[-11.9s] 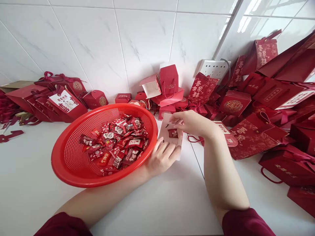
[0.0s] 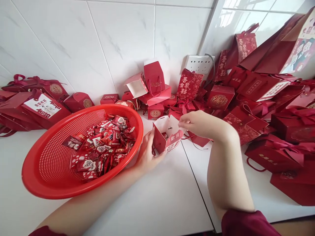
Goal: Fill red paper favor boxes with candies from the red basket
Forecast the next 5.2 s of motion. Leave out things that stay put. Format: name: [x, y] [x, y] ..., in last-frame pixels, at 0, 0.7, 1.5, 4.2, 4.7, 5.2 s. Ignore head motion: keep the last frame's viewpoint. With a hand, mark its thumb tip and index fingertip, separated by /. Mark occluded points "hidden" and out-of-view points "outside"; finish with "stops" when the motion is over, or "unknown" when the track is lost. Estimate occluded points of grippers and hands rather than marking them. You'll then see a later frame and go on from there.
red favor box with double-happiness label: [167, 136] [163, 138] [163, 141] [69, 91] [67, 92] [66, 93]
left hand: [165, 151]/[155, 129] [164, 151]/[159, 134] [164, 152]/[151, 129] [80, 93]/[57, 88] unknown
right hand: [180, 123]/[185, 130] [170, 139]/[173, 140] [171, 135]/[158, 130] [142, 132]/[141, 135] stops

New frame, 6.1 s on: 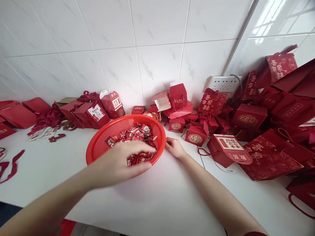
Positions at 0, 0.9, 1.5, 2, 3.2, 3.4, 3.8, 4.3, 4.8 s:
left hand: [148, 168]/[156, 152] [99, 140]/[101, 129] [98, 141]/[99, 130] [99, 140]/[100, 130] [96, 139]/[94, 130] [116, 154]/[122, 141] [176, 188]/[181, 175] [175, 187]/[180, 170] [175, 186]/[180, 170]

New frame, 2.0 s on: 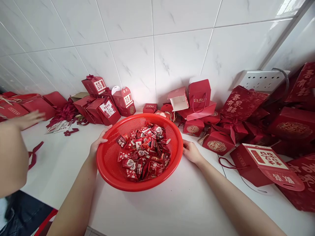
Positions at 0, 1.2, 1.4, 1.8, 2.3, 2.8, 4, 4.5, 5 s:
left hand: [110, 139]/[111, 127] [107, 137]/[105, 126] [131, 162]/[138, 148] [194, 202]/[200, 187] [193, 201]/[198, 180] [193, 199]/[198, 180] [108, 123]/[114, 118] unknown

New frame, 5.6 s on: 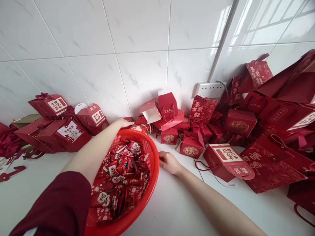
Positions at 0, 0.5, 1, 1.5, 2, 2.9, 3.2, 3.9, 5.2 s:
red favor box with round gold emblem: [127, 121] [134, 126] [155, 142] [192, 182] [181, 180] [186, 168] [187, 170] [197, 198] [190, 172]
right hand: [158, 160]/[155, 161] [159, 155]/[157, 156] [178, 168]/[168, 142] [201, 158]/[194, 161] [181, 163]/[183, 169] [215, 160]/[243, 177] [220, 162]/[257, 181] [206, 173]/[197, 177] [208, 179]/[183, 152]

